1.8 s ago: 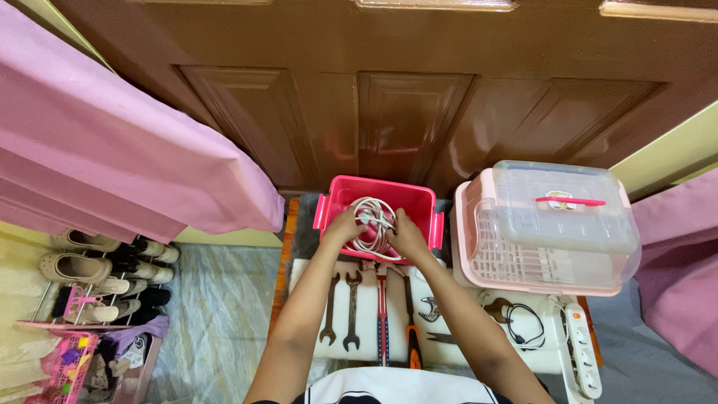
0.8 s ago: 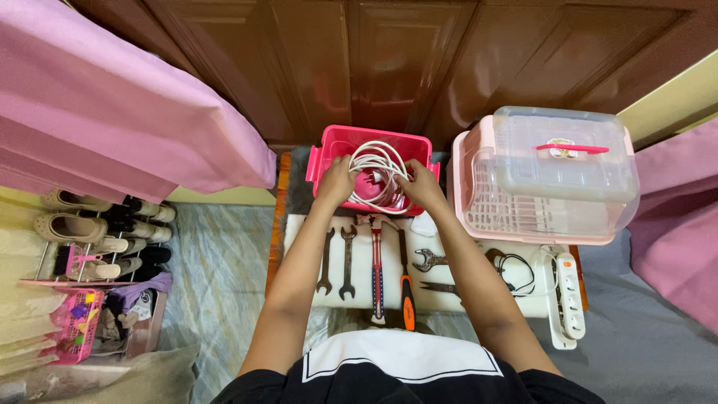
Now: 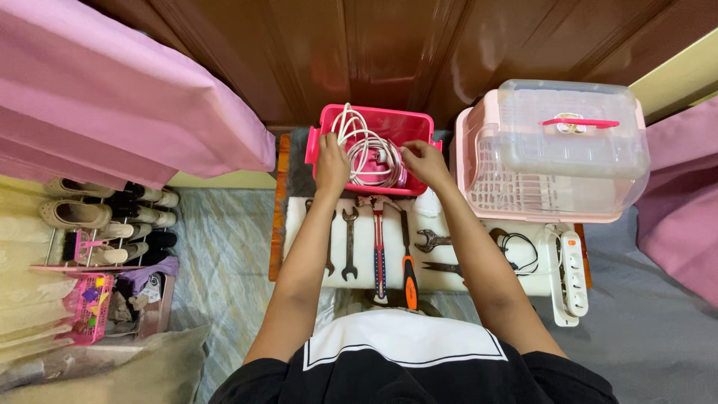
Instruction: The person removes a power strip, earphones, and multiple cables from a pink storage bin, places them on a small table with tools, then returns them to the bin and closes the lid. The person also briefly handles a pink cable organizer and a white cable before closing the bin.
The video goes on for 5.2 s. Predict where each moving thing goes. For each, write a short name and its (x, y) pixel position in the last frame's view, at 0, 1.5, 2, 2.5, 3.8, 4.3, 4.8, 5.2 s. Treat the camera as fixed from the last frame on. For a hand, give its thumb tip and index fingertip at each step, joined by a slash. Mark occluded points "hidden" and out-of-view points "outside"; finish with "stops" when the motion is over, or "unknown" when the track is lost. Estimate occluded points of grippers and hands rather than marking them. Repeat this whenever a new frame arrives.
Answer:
pink oval plastic frame: (399, 174) (412, 180) (408, 199) (402, 233) (401, 245) (496, 263) (555, 284) (556, 279)
long loose white cable: (353, 135) (339, 150) stops
left hand: (343, 145)/(336, 139) (358, 164)/(353, 156) (349, 186)/(353, 186) (345, 221)/(350, 221) (363, 241)/(367, 235) (461, 264)/(465, 257) (525, 261)/(518, 254) (546, 255)/(540, 253)
right hand: (402, 149)/(402, 148) (463, 187)/(455, 183) (462, 208)/(456, 205) (454, 234)/(444, 234) (437, 249)/(432, 244) (529, 284)/(525, 283) (578, 311)/(574, 309) (585, 307)/(580, 305)

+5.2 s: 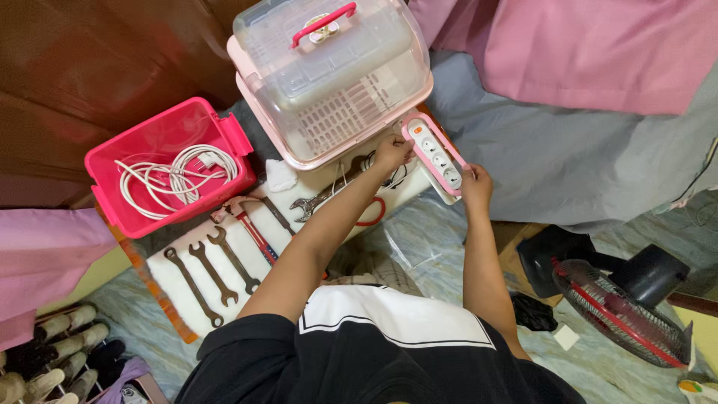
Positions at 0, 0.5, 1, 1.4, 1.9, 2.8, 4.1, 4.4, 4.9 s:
long loose white cable: (148, 186) (148, 186) (148, 186) (148, 186) (148, 186) (149, 173) (143, 167) (153, 149) (209, 209)
thin white wire: (342, 182) (343, 178) (372, 177) (349, 188) (327, 188) (308, 196) hidden hidden (299, 206)
left hand: (414, 140)/(411, 141) (411, 140)/(405, 138) (359, 169)/(357, 167) (295, 207)/(299, 208) (234, 240)/(240, 239) (171, 166)/(137, 158) (129, 186)/(142, 182) (118, 185)/(144, 177) (210, 218)/(198, 206)
right hand: (466, 163)/(464, 164) (460, 162)/(464, 163) (456, 161)/(462, 154) (407, 167)/(407, 176) (344, 174)/(349, 184) (270, 207)/(280, 211) (202, 137)/(198, 149) (240, 134)/(251, 159) (268, 242)/(279, 238)

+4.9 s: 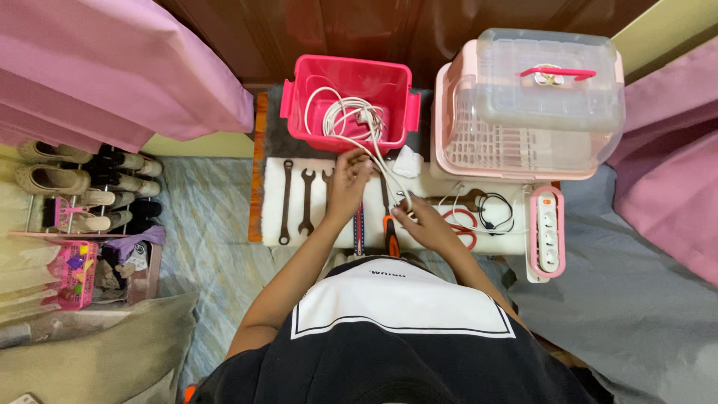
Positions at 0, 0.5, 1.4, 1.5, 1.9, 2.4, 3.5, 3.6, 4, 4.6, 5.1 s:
long loose white cable: (376, 157) (382, 173) (433, 215) (435, 214) (466, 226) (429, 217) (385, 150) (395, 155) (379, 149) (364, 134) (362, 130)
left hand: (370, 164)/(363, 150) (387, 200)/(392, 178) (379, 207)/(381, 197) (378, 195)/(380, 186) (360, 154)/(358, 148) (407, 200)/(400, 188) (346, 120)/(341, 110) (351, 132)/(346, 113) (354, 127)/(345, 102) (336, 143)/(334, 115) (336, 138)/(327, 117)
right hand: (396, 213)/(401, 215) (408, 198)/(418, 170) (542, 203)/(513, 188) (555, 206)/(516, 196) (581, 194)/(528, 194) (413, 215)/(417, 213) (412, 142)/(408, 120) (405, 133)/(399, 114) (378, 119)/(383, 113) (379, 121)/(380, 109) (369, 124)/(375, 105)

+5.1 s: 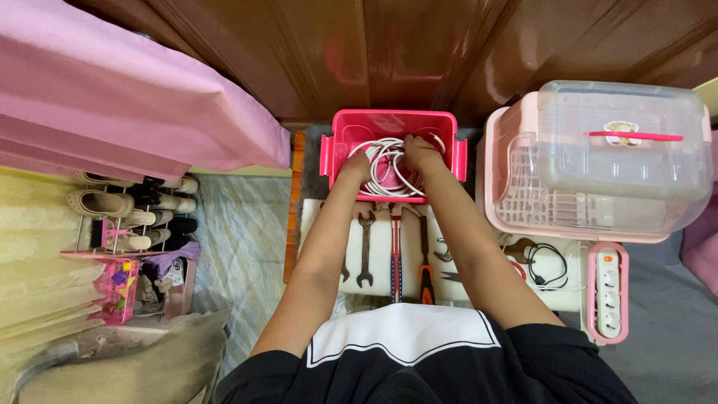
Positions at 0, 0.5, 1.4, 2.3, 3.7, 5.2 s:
long loose white cable: (393, 168) (392, 172) (414, 188) (435, 231) (507, 312) (456, 297)
left hand: (365, 176)/(358, 152) (373, 160)/(371, 154) (372, 171)/(372, 174) (398, 205)/(399, 198) (352, 186)/(372, 185) (400, 263)/(401, 254)
right hand: (400, 164)/(408, 144) (404, 157)/(405, 149) (411, 162)/(415, 150) (452, 238)/(455, 230) (526, 316)/(532, 305) (457, 301)/(469, 264)

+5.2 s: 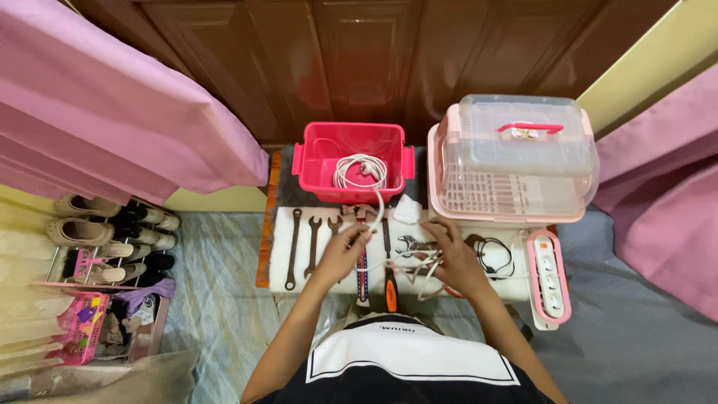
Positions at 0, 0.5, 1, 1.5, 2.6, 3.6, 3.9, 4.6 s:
long loose white cable: (417, 260) (413, 269) (403, 266) (437, 263) (438, 289) (479, 295) (467, 285) (446, 266)
left hand: (368, 236)/(369, 233) (397, 271)/(401, 263) (380, 260)/(375, 258) (359, 226)/(362, 224) (387, 185)/(402, 191) (326, 168)/(337, 169) (335, 181)/(345, 177) (310, 208)/(318, 209)
right hand: (418, 262)/(424, 226) (420, 269)/(394, 248) (412, 263)/(409, 255) (454, 259)/(450, 243) (446, 288)/(445, 267) (524, 276)/(513, 273) (493, 263)/(491, 264) (468, 269)/(471, 247)

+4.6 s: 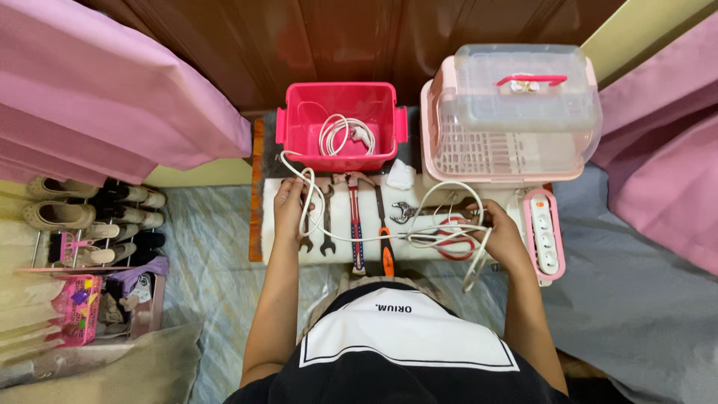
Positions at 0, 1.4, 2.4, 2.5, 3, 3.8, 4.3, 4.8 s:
long loose white cable: (443, 230) (375, 218) (409, 222) (430, 218) (483, 228) (467, 221) (462, 221) (450, 224)
left hand: (298, 180)/(307, 179) (387, 238)/(355, 170) (326, 196)/(332, 194) (316, 197)/(322, 191) (370, 215)/(381, 212) (460, 218)/(459, 214) (463, 223)/(457, 207) (454, 217)/(442, 207)
right hand: (466, 232)/(468, 209) (391, 199)/(387, 185) (439, 204)/(438, 196) (462, 200)/(462, 191) (528, 221)/(523, 212) (492, 208)/(502, 198) (486, 208)/(491, 195) (474, 214)/(487, 196)

